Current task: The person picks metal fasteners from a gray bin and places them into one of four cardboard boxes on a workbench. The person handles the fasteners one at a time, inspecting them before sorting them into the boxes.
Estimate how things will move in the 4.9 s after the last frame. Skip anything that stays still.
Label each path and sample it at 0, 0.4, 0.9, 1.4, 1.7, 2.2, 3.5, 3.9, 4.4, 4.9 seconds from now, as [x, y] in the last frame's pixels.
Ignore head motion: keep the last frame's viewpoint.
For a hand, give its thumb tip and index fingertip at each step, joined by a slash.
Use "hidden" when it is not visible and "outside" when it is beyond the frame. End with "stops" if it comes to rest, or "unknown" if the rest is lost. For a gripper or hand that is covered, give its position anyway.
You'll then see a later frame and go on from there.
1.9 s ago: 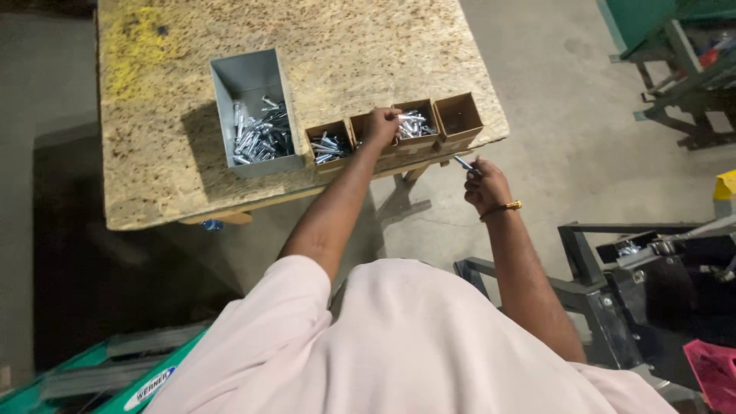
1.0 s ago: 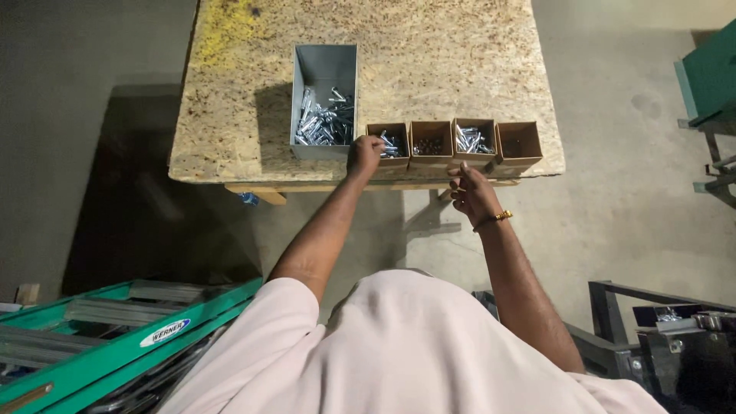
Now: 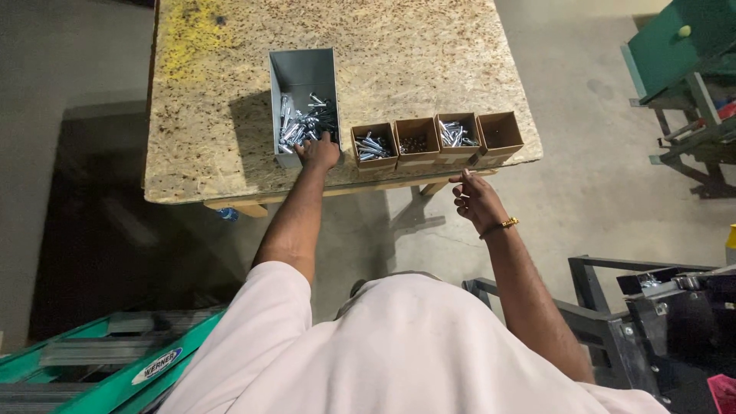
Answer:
silver anchor bolt: hidden hidden hidden [353, 128] [418, 168] [419, 169] [438, 159] [438, 181] stops
left hand: [332, 141]/[325, 135] [330, 141]/[325, 139] [331, 139]/[325, 138] [337, 131]/[341, 130] [404, 158]/[403, 154] [414, 171]/[410, 163] [436, 178]/[426, 173] [427, 170]/[426, 175] [426, 175]/[419, 176] [430, 173]/[426, 178]
right hand: [463, 168]/[450, 177] [465, 168]/[451, 177] [469, 168]/[456, 178] [442, 160]/[432, 164] [436, 150]/[417, 162] [427, 163]/[432, 171] [448, 143]/[423, 140] [429, 164]/[435, 171] [428, 171]/[432, 174] [428, 172]/[433, 178]

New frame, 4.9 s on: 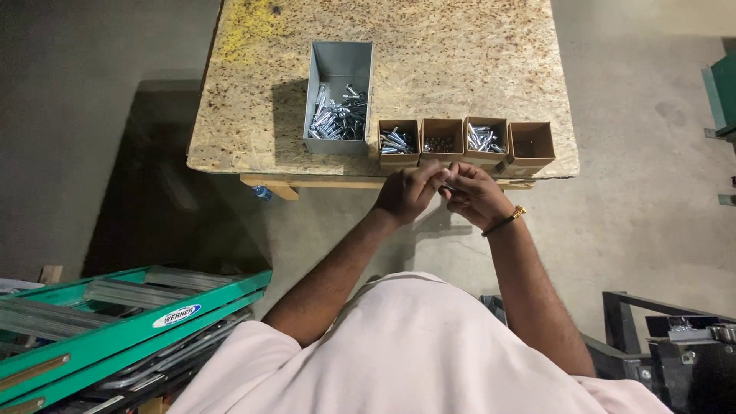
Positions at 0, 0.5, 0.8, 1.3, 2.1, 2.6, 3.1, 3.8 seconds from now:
silver anchor bolt: [449, 186] [450, 186] [452, 180] [451, 178] [453, 172] [499, 182] [501, 192] [561, 212]
left hand: [444, 172]/[440, 177] [444, 174]/[438, 181] [448, 168]/[443, 160] [449, 168]/[437, 174] [429, 150]/[431, 159] [452, 141]/[439, 130] [499, 191]/[499, 173] [542, 150]/[538, 139]
right hand: [445, 172]/[449, 179] [447, 170]/[451, 179] [450, 166]/[454, 173] [450, 165]/[454, 170] [453, 159]/[457, 166] [505, 170]/[500, 175] [499, 175]/[496, 181] [560, 204]/[562, 198]

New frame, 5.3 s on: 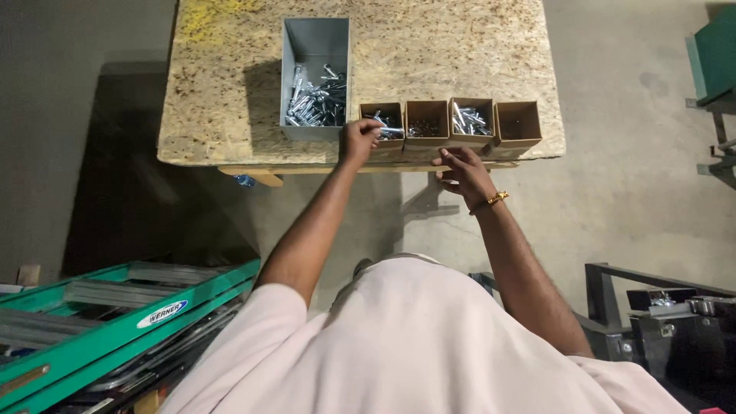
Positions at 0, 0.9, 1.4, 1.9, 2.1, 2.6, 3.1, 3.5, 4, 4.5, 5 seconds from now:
silver anchor bolt: hidden hidden [337, 106] [364, 179] [371, 219] [382, 230] [414, 299] [415, 320] [376, 327] [365, 313] [383, 304]
left hand: [379, 130]/[382, 123] [338, 115]/[346, 111] [339, 107]/[338, 100] [331, 159]/[346, 167] [375, 231]/[355, 198] [385, 245]/[383, 220] [402, 312]/[392, 306] [393, 325]/[384, 322] [360, 341]/[357, 335] [334, 328]/[337, 319] [356, 317]/[352, 307]
right hand: [439, 149]/[442, 150] [429, 190]/[421, 196] [439, 186]/[427, 188] [412, 200]/[404, 196] [377, 224]/[376, 212] [378, 243]/[372, 241] [419, 281]/[403, 289] [403, 310]/[405, 315] [371, 316]/[376, 317] [353, 302]/[363, 303] [369, 293]/[379, 292]

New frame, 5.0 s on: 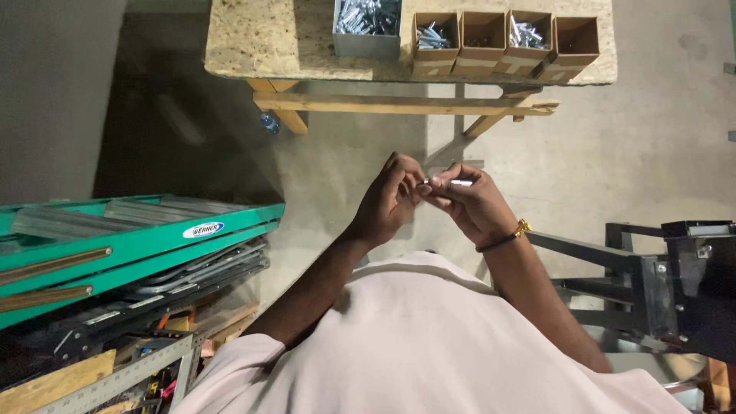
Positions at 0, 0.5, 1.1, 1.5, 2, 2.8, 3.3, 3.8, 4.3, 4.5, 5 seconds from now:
silver anchor bolt: [449, 183] [458, 186] [470, 186] [497, 189] [486, 177] [452, 147] [497, 147] [523, 150] [520, 149] [516, 146] [542, 132]
left hand: [427, 185]/[421, 181] [438, 185]/[428, 189] [454, 186]/[444, 190] [484, 196]/[470, 193] [465, 172]/[450, 181] [430, 145]/[421, 145] [478, 133]/[457, 157] [500, 126]/[483, 165] [502, 127]/[497, 134] [512, 148]/[512, 136] [502, 95]/[504, 106]
right hand: [430, 180]/[439, 181] [438, 184]/[445, 185] [454, 184]/[460, 185] [476, 185]/[480, 189] [463, 175]/[469, 178] [433, 147]/[439, 151] [474, 149]/[483, 150] [499, 149]/[510, 149] [501, 143]/[509, 147] [508, 141]/[516, 146] [549, 127]/[551, 133]

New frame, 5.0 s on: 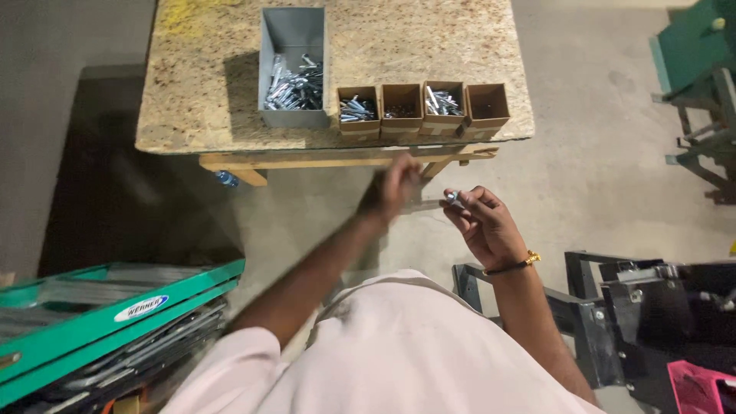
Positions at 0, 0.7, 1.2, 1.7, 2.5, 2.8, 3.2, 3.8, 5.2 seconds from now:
silver anchor bolt: [457, 200] [502, 197] [537, 204] [554, 205] [529, 190] [528, 199] [484, 185] [357, 109] hidden
silver metal sleeve: hidden hidden hidden hidden [483, 143] [431, 100] hidden hidden hidden
left hand: [413, 168]/[418, 176] [502, 205]/[510, 175] [503, 151]/[504, 133] [540, 165]/[543, 154] [474, 145]/[475, 131] [434, 107]/[431, 95] [478, 189]/[479, 173] [347, 107]/[349, 104] [313, 94]/[306, 93]
right hand: [462, 195]/[465, 200] [509, 194]/[510, 198] [545, 202]/[545, 206] [565, 204]/[558, 210] [555, 181]/[532, 187] [552, 194]/[530, 196] [504, 171]/[488, 175] [457, 178]/[443, 183] [459, 221]/[441, 222]

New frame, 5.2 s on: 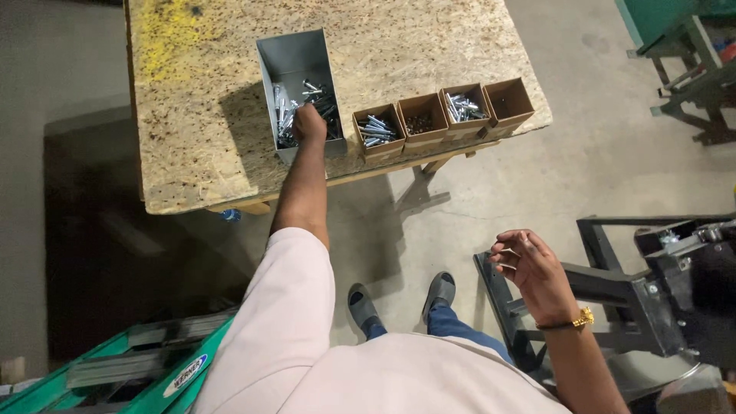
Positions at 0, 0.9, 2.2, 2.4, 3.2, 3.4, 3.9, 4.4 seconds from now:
silver anchor bolt: hidden [445, 234] [471, 260] [474, 273] [477, 266] [475, 266] [476, 272] [490, 257]
left hand: [319, 119]/[312, 119] [463, 267]/[458, 269] [475, 274]/[469, 266] [485, 278]/[467, 271] [498, 289]/[476, 270] [488, 282]/[481, 268] [507, 289]/[476, 276] [501, 260]/[477, 271]
right hand: [523, 234]/[500, 237] [440, 214]/[416, 211] [473, 255]/[478, 255] [471, 263]/[476, 263] [472, 261]/[476, 260] [475, 260]/[479, 258] [474, 265]/[478, 263] [483, 247]/[487, 246]

